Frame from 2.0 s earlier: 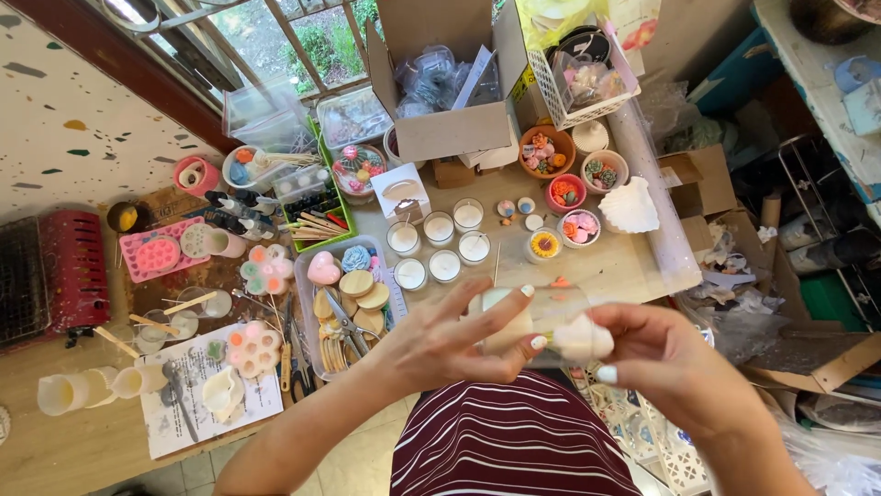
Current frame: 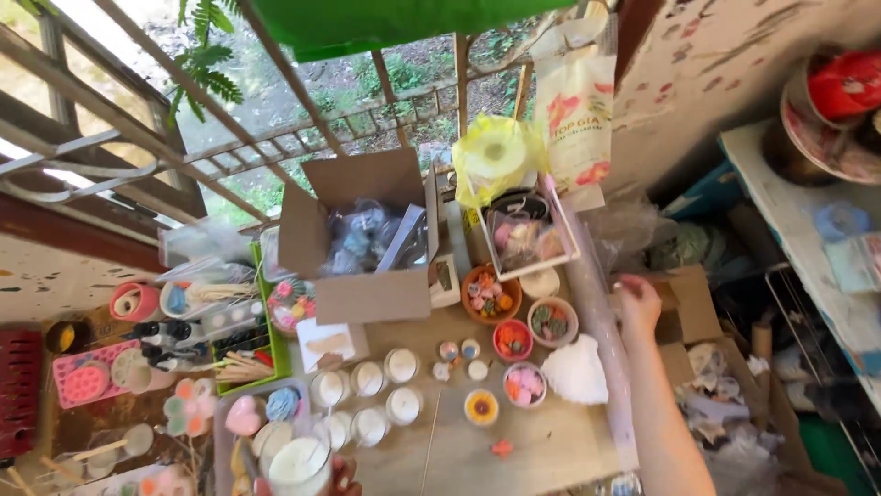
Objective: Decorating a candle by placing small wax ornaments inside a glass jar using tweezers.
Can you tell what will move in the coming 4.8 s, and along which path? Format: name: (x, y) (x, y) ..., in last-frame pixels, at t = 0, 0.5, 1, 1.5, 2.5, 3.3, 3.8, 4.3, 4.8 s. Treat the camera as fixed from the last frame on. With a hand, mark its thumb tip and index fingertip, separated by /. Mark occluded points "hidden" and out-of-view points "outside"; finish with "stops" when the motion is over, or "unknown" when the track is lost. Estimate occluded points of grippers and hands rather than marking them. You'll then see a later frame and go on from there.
glass jar candle with long wick: hidden hidden hidden (411, 436) (433, 454) outside outside outside outside
white tissue sheet: hidden (586, 218) (652, 274) (591, 296) (567, 394) outside outside outside outside
right hand: (618, 289)/(620, 280) (599, 225)/(596, 215) (671, 283)/(679, 276) (603, 320)/(605, 308) (600, 417)/(600, 369) outside/(511, 486) outside/(521, 490) outside outside

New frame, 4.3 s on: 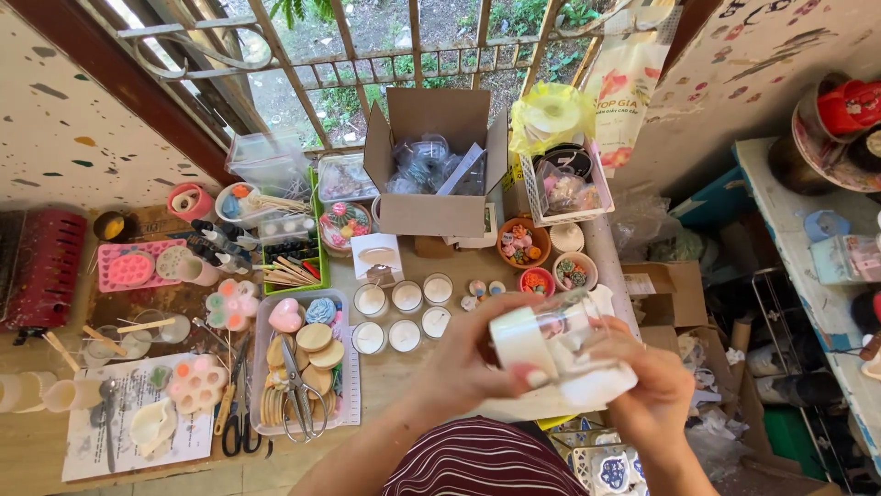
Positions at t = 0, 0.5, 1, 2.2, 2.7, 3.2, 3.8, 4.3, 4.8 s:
glass jar candle with long wick: (541, 340) (541, 327) (541, 327) (542, 337) (523, 334) (517, 328) (522, 323) (520, 323) (516, 319)
white tissue sheet: (592, 378) (589, 360) (584, 361) (577, 367) (561, 367) (554, 360) (563, 341) (557, 348) (548, 352)
left hand: (521, 358)/(539, 305) (522, 345)/(535, 293) (528, 354)/(540, 293) (523, 383)/(544, 308) (517, 376)/(519, 311) (493, 360)/(497, 303) (512, 367)/(508, 288) (512, 369)/(507, 294) (498, 348)/(508, 299)
right hand: (594, 362)/(586, 353) (595, 348)/(591, 336) (590, 352)/(589, 340) (577, 368)/(579, 346) (559, 367)/(561, 346) (552, 358)/(553, 337) (557, 342)/(557, 323) (553, 343)/(555, 326) (551, 349)/(554, 325)

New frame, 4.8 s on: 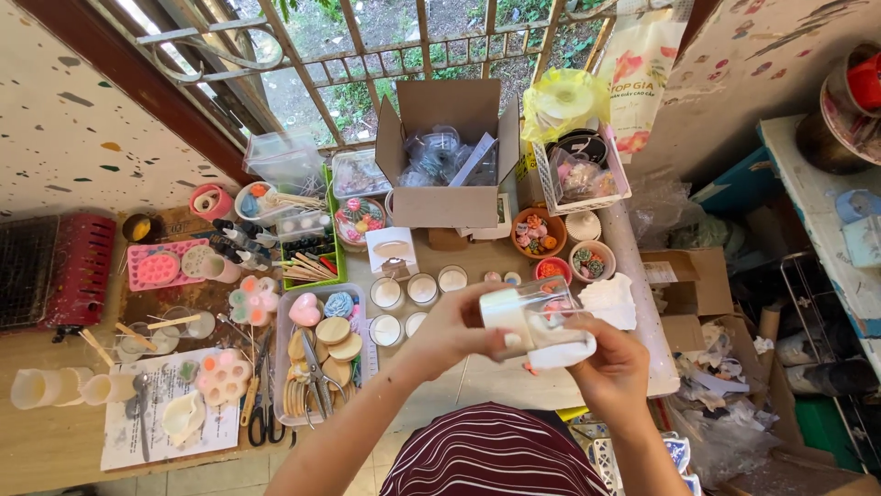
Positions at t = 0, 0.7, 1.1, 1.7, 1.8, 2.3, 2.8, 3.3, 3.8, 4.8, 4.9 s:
glass jar candle with long wick: (527, 317) (525, 358) (539, 407) (526, 339) (534, 343) (547, 341) (553, 347) (557, 349) (553, 337) (518, 381) (475, 312)
white tissue sheet: (560, 350) (639, 361) (642, 388) (606, 324) (578, 329) (564, 342) (569, 363) (586, 360) (583, 357) (627, 362) (610, 364)
left hand: (509, 345)/(519, 296) (497, 396)/(499, 301) (488, 452)/(534, 346) (485, 309)/(512, 310) (498, 315)/(518, 308) (521, 310)/(530, 318) (532, 311)/(539, 329) (537, 311)/(541, 327) (544, 348)/(530, 296) (532, 411)/(491, 328) (500, 364)/(462, 289)
right hand: (563, 346)/(567, 323) (646, 349)/(652, 341) (662, 383)/(645, 364) (618, 348)/(614, 323) (603, 348)/(595, 327) (601, 369)/(578, 341) (603, 389)/(568, 357) (591, 375)/(575, 358) (603, 365)/(573, 345) (642, 342)/(635, 349) (618, 345)/(613, 345)

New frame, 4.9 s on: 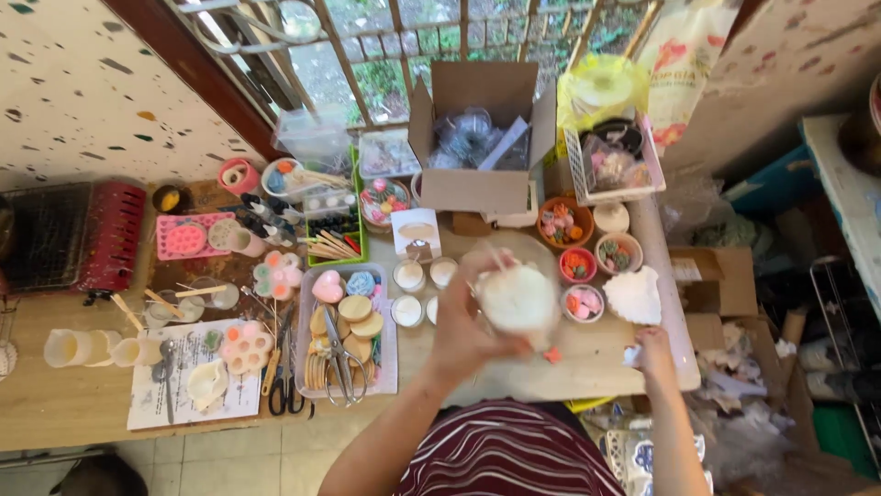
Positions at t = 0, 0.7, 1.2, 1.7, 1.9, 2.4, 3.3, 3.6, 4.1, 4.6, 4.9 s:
glass jar candle with long wick: (512, 293) (437, 349) (441, 346) (448, 333) (476, 357) (527, 350) (540, 347) (548, 348) (571, 332) (576, 333) (585, 336)
white tissue sheet: (633, 355) (588, 337) stops
orange wax ornament: (552, 355) (552, 355) (538, 349) (547, 355) (560, 345) (634, 284) (528, 333) (534, 322) (561, 308) (572, 314) (583, 310)
left hand: (535, 347)/(500, 269) (450, 365)/(426, 337) (449, 363)/(430, 331) (440, 366)/(444, 292) (446, 389)/(460, 311) (476, 351)/(528, 294) (497, 334)/(543, 296) (504, 333)/(542, 297) (523, 293)/(576, 307) (529, 289)/(591, 309) (534, 289)/(599, 304)
right hand: (642, 337)/(636, 337) (626, 361)/(635, 368) (538, 360)/(547, 341) (545, 362)/(560, 350) (552, 362)/(561, 357) (630, 308)/(635, 276) (592, 363)/(565, 324) (596, 355)/(570, 318) (609, 327)/(591, 295) (627, 328)/(596, 295) (629, 319)/(614, 280)

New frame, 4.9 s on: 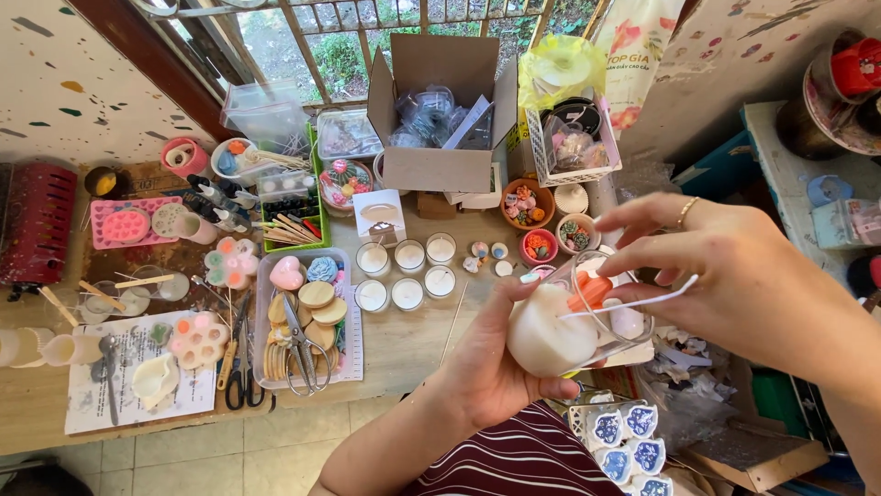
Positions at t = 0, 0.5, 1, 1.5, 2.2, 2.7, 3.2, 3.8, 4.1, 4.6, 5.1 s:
glass jar candle with long wick: (574, 320) (576, 317) (576, 318) (564, 280) (568, 278) (564, 288) (523, 334) (456, 343) (462, 343) (449, 332) (474, 334)
orange wax ornament: (589, 292) (587, 290) (585, 291) (569, 251) (564, 243) (590, 236) hidden hidden hidden hidden hidden
thin wooden skewer: (454, 321) (454, 321) (454, 321) (454, 321) (454, 321) (454, 321) hidden hidden hidden hidden (668, 272)
left hand: (523, 274)/(586, 287) (528, 277)/(585, 290) (530, 278)/(584, 290) (511, 257)/(577, 253) (505, 263)/(569, 244) (504, 268)/(560, 255) (460, 294)/(513, 278) (392, 306)/(444, 283) (397, 318)/(446, 291) (385, 314)/(433, 282) (411, 309)/(460, 280)
right hand: (621, 301)/(606, 262) (620, 301)/(611, 266) (617, 303)/(613, 270) (648, 234)/(620, 213) (609, 241)/(586, 228) (615, 249)/(605, 231) (556, 305)/(549, 307) (449, 320)/(452, 308) (340, 340)/(346, 323) (391, 360)/(387, 348) (634, 282)/(624, 269)

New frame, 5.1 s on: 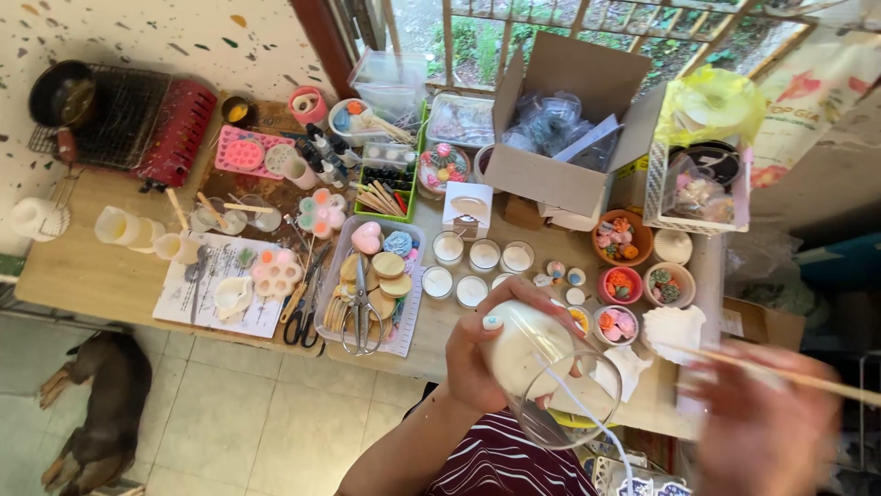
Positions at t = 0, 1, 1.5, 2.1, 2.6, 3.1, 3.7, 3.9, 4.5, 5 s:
glass jar candle with long wick: (548, 369) (582, 403) (594, 410) (596, 415) (599, 420) (598, 419) (604, 420) stops
thin wooden skewer: (785, 376) (682, 494) (701, 495) outside outside outside outside outside outside outside
left hand: (491, 323)/(547, 310) (539, 344)/(589, 335) (553, 344)/(610, 344) (550, 349)/(607, 349) (552, 352)/(608, 352) (555, 352)/(610, 353) (561, 350)/(616, 354) stops
right hand: (732, 371)/(724, 352) (639, 452)/(681, 452) (637, 461)/(703, 455) (640, 477)/(703, 466) (643, 468)/(709, 461) (637, 464)/(696, 459) (643, 464)/(700, 455) (648, 461)/(713, 458) (638, 457)/(707, 448) (650, 451)/(711, 453)

